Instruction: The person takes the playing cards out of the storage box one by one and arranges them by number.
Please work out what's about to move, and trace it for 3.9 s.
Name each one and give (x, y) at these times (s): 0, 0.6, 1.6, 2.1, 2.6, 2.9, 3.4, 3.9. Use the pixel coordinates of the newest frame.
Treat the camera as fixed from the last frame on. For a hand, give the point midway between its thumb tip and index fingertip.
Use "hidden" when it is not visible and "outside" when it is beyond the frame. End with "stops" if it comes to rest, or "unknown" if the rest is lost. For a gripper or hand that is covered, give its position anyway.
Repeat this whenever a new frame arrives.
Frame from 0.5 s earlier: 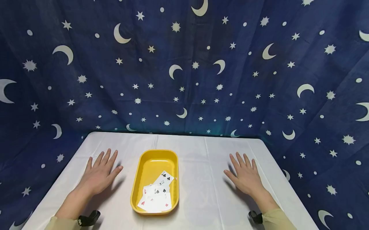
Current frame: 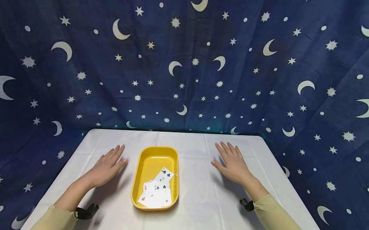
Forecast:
five of diamonds playing card: (158, 200) (158, 200) (158, 200) (157, 200) (157, 199) (157, 198) (156, 185) (158, 185)
left hand: (125, 154) (134, 156) (139, 166) stops
right hand: (216, 154) (193, 155) (159, 178) (156, 194) (154, 199) (155, 197) (156, 183) (159, 184)

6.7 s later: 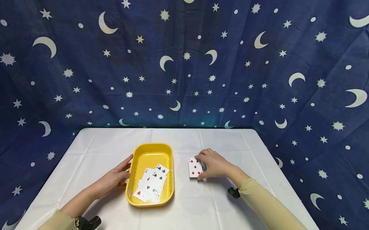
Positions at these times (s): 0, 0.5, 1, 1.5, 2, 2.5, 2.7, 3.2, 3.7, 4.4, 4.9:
right hand: (197, 169) (196, 173) (195, 174) (195, 174) (193, 167) (184, 162) (177, 163) (159, 173) (157, 187) stops

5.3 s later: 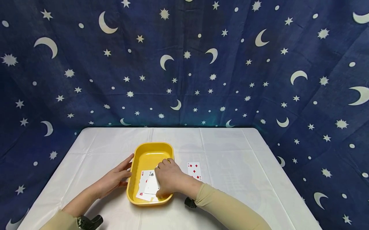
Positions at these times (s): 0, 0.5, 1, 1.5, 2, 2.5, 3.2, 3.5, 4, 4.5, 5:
four of spades playing card: (152, 183) (151, 182) (152, 177) (163, 164) (183, 157) (195, 176) (197, 195) (197, 196) (197, 196) (197, 201) (197, 201)
right hand: (158, 186) (157, 186) (155, 178) (167, 165) (188, 158) (199, 177) (201, 197) (201, 198) (201, 197) (196, 177) (173, 168)

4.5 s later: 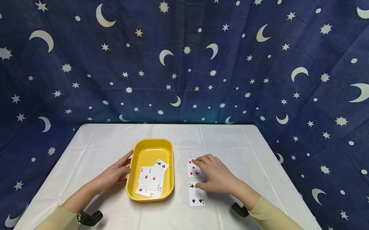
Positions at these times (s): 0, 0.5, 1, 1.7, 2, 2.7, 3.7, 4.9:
ace of diamonds playing card: (155, 178) (155, 178) (155, 178) (154, 180) (154, 180) (153, 179) (156, 164) (192, 142)
right hand: (195, 174) (172, 165) (157, 172) (156, 183) (158, 185) (158, 184) (159, 166) (194, 142)

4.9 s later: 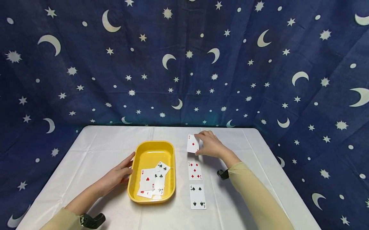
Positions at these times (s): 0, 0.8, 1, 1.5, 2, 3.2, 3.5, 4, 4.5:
right hand: (196, 145) (196, 149) (196, 149) (196, 149) (195, 144) (164, 156) (155, 169) (152, 181) (153, 183)

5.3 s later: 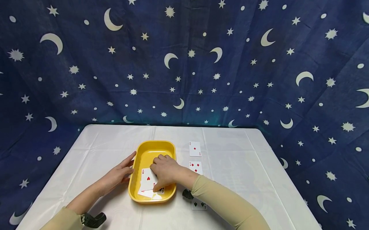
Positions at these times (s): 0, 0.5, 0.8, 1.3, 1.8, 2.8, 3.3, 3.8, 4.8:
ace of hearts playing card: (148, 179) (148, 179) (149, 176) (158, 161) (180, 147) (211, 149) (211, 149) (210, 149) (208, 153)
right hand: (154, 182) (153, 182) (153, 178) (162, 162) (184, 147) (216, 149) (214, 150) (214, 150) (201, 140)

